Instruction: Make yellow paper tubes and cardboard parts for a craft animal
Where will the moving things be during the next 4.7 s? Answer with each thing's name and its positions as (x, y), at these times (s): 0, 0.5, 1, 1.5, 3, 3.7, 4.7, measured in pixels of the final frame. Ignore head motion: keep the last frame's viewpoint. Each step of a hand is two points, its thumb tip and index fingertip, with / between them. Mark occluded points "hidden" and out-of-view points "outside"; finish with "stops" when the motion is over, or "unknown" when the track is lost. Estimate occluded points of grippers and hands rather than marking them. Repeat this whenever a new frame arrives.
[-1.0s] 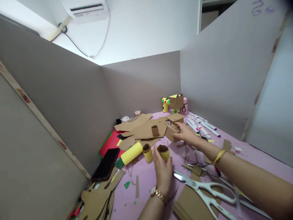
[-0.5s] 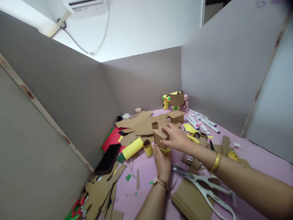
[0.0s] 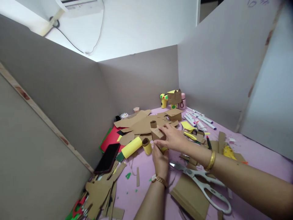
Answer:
right hand: (155, 141)/(158, 129) (166, 126)/(167, 124) (156, 135)/(158, 120) (162, 131)/(167, 118) (163, 141)/(154, 125) (159, 132)/(154, 121) (160, 138)/(153, 122)

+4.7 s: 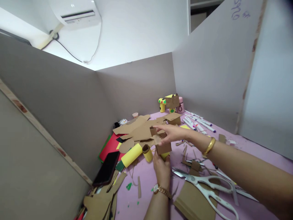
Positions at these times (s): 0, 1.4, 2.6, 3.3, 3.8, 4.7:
small brown cardboard box: (163, 144) (162, 135) (162, 139) (162, 142) (162, 140) (177, 140)
right hand: (160, 144)/(153, 128) (162, 140)/(166, 124) (165, 147)/(167, 133) (166, 152)/(171, 134) (165, 146)/(170, 128) (163, 159)/(156, 148)

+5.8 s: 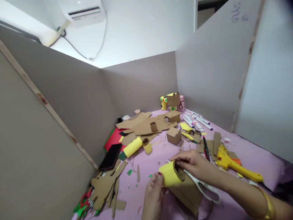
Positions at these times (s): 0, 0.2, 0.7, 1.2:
wide yellow paper-covered cardboard tube: (171, 174) (172, 187) (173, 200) (179, 205)
large white-handled scissors: (190, 175) (190, 175) (190, 173) (196, 177)
left hand: (159, 172)/(165, 172) (166, 185)/(171, 184) (165, 198)/(162, 198) (173, 206)/(171, 199)
right hand: (177, 163)/(168, 165) (179, 173)/(168, 176) (198, 180)/(193, 178) outside

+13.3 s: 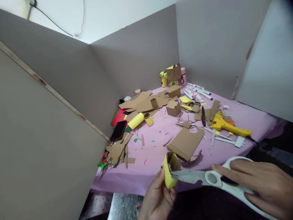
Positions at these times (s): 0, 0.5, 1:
wide yellow paper-covered cardboard tube: (171, 170) (160, 163) (147, 147)
large white-handled scissors: (212, 178) (208, 172) (204, 165)
left hand: (163, 170)/(165, 168) (155, 166)/(154, 161) (148, 149)/(149, 146)

